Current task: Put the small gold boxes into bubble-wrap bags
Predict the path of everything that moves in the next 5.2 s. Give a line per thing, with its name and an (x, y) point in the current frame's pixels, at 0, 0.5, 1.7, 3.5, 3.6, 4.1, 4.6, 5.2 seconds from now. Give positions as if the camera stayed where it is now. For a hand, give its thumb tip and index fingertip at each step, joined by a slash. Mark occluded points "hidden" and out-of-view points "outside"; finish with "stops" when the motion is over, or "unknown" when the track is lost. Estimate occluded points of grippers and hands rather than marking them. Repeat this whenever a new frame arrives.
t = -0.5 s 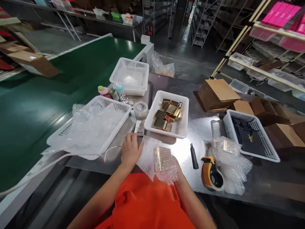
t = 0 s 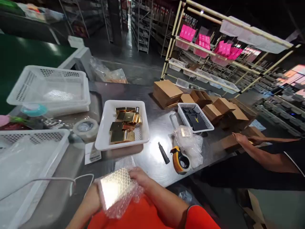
small gold box: (116, 187) hidden (116, 162) (117, 167) (112, 186) (120, 175) (183, 136) (181, 132)
bubble-wrap bag: (119, 192) hidden (116, 170) (117, 168) (112, 187) (119, 176) (183, 137) (181, 134)
bubble-wrap bag: (107, 173) (112, 170) (113, 172) (109, 166) (111, 183) (114, 174) (182, 137) (180, 135)

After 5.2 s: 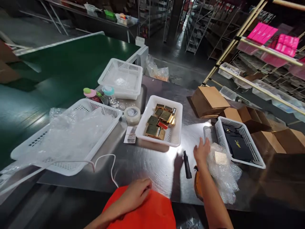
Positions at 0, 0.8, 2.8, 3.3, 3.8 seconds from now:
small gold box: hidden (168, 138) (155, 183) (180, 144) (169, 151)
left hand: (147, 189)/(149, 193) (148, 167)/(149, 163) (150, 183)/(153, 166) (55, 167)/(56, 172) (54, 120)/(58, 127)
right hand: (197, 145)/(200, 138) (175, 137)/(170, 139) (150, 168)/(143, 169) (181, 143)/(178, 143) (171, 151)/(167, 151)

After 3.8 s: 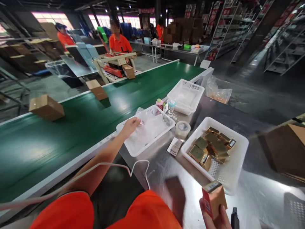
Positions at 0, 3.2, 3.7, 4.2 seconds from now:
small gold box: (214, 199) (190, 208) (208, 205) hidden
bubble-wrap bag: (142, 128) (180, 182) (183, 177) (192, 193)
left hand: (142, 121)/(141, 125) (177, 178)/(176, 187) (183, 196)/(196, 195) (187, 199)/(188, 204)
right hand: (219, 202)/(212, 198) (187, 214)/(191, 202) (207, 198)/(205, 190) unknown

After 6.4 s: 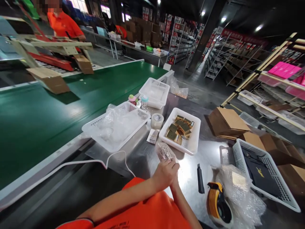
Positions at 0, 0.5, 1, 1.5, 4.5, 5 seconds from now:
small gold box: (165, 156) (168, 162) (172, 164) (156, 154) (181, 177) (181, 175)
bubble-wrap bag: (165, 155) (168, 159) (174, 162) (159, 156) (180, 179) (179, 177)
bubble-wrap bag: hidden hidden hidden hidden (158, 163) (164, 159)
left hand: (172, 167)/(175, 169) (173, 176)/(177, 177) (169, 159)/(164, 165) (157, 153)/(152, 158) (159, 155)/(157, 154) (163, 160)/(160, 162)

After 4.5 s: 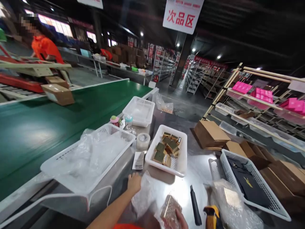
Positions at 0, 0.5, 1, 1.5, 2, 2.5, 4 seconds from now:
small gold box: (171, 211) (169, 209) (167, 208) (158, 209) (158, 205) (162, 203) hidden
bubble-wrap bag: (169, 214) (168, 213) (166, 211) (158, 210) (158, 207) (162, 203) hidden
bubble-wrap bag: (144, 194) (150, 190) (153, 205) (138, 180) (131, 192) (142, 185) (135, 202)
left hand: (145, 183)/(143, 183) (149, 192)/(145, 194) (151, 195)/(144, 206) (155, 191)/(150, 203) (149, 192)/(144, 204) (151, 205)/(151, 212) (153, 204)/(153, 209)

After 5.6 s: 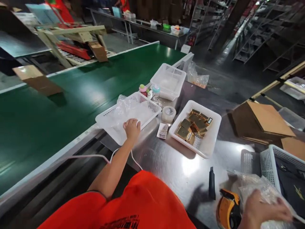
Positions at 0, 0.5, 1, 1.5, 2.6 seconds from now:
bubble-wrap bag: (131, 119) (172, 172) (170, 163) (161, 154) (172, 150)
left hand: (141, 123)/(142, 122) (169, 156)/(166, 142) (159, 143)/(155, 139) (155, 150)/(151, 155) (170, 159)/(169, 163)
right hand: (246, 182)/(267, 185) (202, 164)/(184, 163) (182, 167)/(181, 173) (186, 147)/(186, 153) (180, 164)/(175, 162)

